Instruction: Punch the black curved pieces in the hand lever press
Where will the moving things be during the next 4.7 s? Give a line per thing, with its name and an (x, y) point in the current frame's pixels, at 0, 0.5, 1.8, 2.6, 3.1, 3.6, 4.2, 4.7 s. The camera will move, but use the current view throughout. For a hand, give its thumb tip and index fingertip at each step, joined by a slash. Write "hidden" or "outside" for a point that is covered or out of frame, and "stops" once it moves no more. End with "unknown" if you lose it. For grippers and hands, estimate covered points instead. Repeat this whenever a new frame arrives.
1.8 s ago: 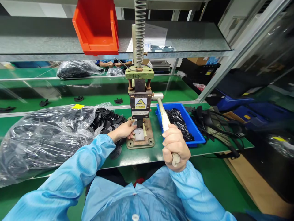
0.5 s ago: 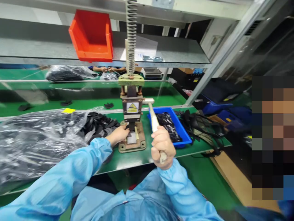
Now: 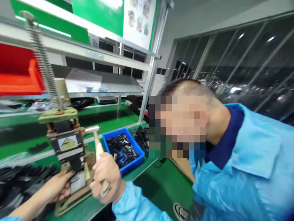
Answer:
tape-wrapped press lever: (100, 153) (93, 151) (102, 150) (97, 147) (94, 147) (96, 146) stops
black curved piece: (73, 176) hidden (77, 165) stops
black curved piece: hidden hidden hidden (62, 173) (69, 169) (71, 164) (69, 164) (72, 167)
right hand: (91, 184)/(101, 180) (81, 199)/(88, 191) (86, 186)/(101, 180) (96, 172)/(100, 174) stops

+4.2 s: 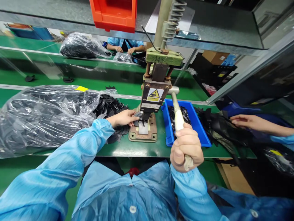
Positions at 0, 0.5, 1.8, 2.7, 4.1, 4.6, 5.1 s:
tape-wrapped press lever: (179, 120) (179, 119) (235, 88) stops
black curved piece: (143, 122) (143, 122) (134, 147) (138, 153) (121, 119) hidden hidden
black curved piece: (137, 117) (138, 120) (129, 149) (138, 156) (121, 114) hidden hidden
left hand: (142, 120)/(138, 119) (141, 119)/(139, 122) (134, 150)/(128, 154) (142, 157)/(133, 154) (128, 117)/(126, 117) unknown
right hand: (177, 149)/(177, 151) (178, 149)/(176, 151) (137, 153)/(138, 150) (138, 159)/(141, 154) (155, 149)/(154, 145) (153, 148)/(151, 146) (152, 150)/(150, 150)

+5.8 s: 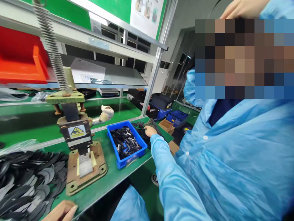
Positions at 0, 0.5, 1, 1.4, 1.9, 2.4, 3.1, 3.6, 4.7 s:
tape-wrapped press lever: (104, 116) (104, 116) (104, 116) (104, 116) (104, 116) (104, 116) (89, 122) (100, 138) (101, 137)
small black plastic strip: hidden hidden hidden (100, 163) (76, 190) (78, 191) (83, 153) hidden hidden
right hand: (143, 129)/(145, 127) (126, 147)/(128, 142) (123, 143)/(125, 141) (103, 160)/(103, 157) (79, 188)/(78, 185) (83, 189)/(80, 188) (94, 122)/(99, 121) (101, 160)/(105, 162) (101, 160)/(104, 162)

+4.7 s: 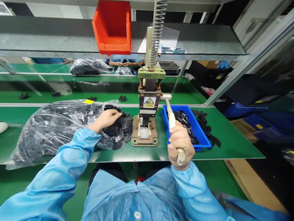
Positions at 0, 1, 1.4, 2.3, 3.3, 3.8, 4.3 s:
black curved piece: (122, 114) (136, 125) (141, 127) stops
black curved piece: hidden hidden hidden hidden (128, 122) (138, 124) (136, 125)
left hand: (121, 114)/(119, 118) (140, 125)/(137, 122) (145, 125)/(138, 126) (143, 118)/(142, 127) (125, 129)/(126, 127) (140, 124)/(139, 126) (140, 124)/(136, 126)

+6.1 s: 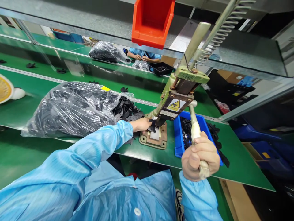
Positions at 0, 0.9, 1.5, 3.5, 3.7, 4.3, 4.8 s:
tape-wrapped press lever: (196, 129) (254, 112) stops
black curved piece: (153, 127) (150, 150) (154, 155) hidden hidden hidden hidden
black curved piece: (150, 125) (144, 146) (147, 150) hidden hidden hidden hidden
left hand: (155, 123)/(151, 128) (152, 144)/(145, 151) (155, 148)/(149, 153) (149, 130)/(146, 130) unknown
right hand: (193, 153)/(194, 157) (149, 149)/(149, 148) (156, 157)/(154, 154) (178, 151)/(173, 150) (183, 146)/(188, 140) (186, 141)/(189, 142) (168, 160)/(166, 156)

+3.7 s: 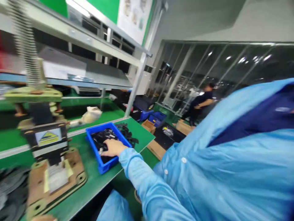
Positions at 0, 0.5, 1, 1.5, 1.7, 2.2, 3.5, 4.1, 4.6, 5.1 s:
tape-wrapped press lever: (87, 118) (87, 118) (87, 118) (87, 118) (87, 118) (87, 118) (87, 118) (80, 115) (82, 137) (87, 139)
small black plastic strip: hidden hidden (70, 192) (62, 209) (65, 208) (61, 213) outside (59, 160) (60, 158) hidden
right hand: (105, 153)/(107, 144) (104, 147)/(108, 145) (75, 188)/(75, 185) (75, 199)/(71, 196) (76, 199)/(72, 196) (74, 203)/(71, 197) outside (84, 122)/(91, 101) (87, 146)/(92, 151) (92, 163)/(93, 167)

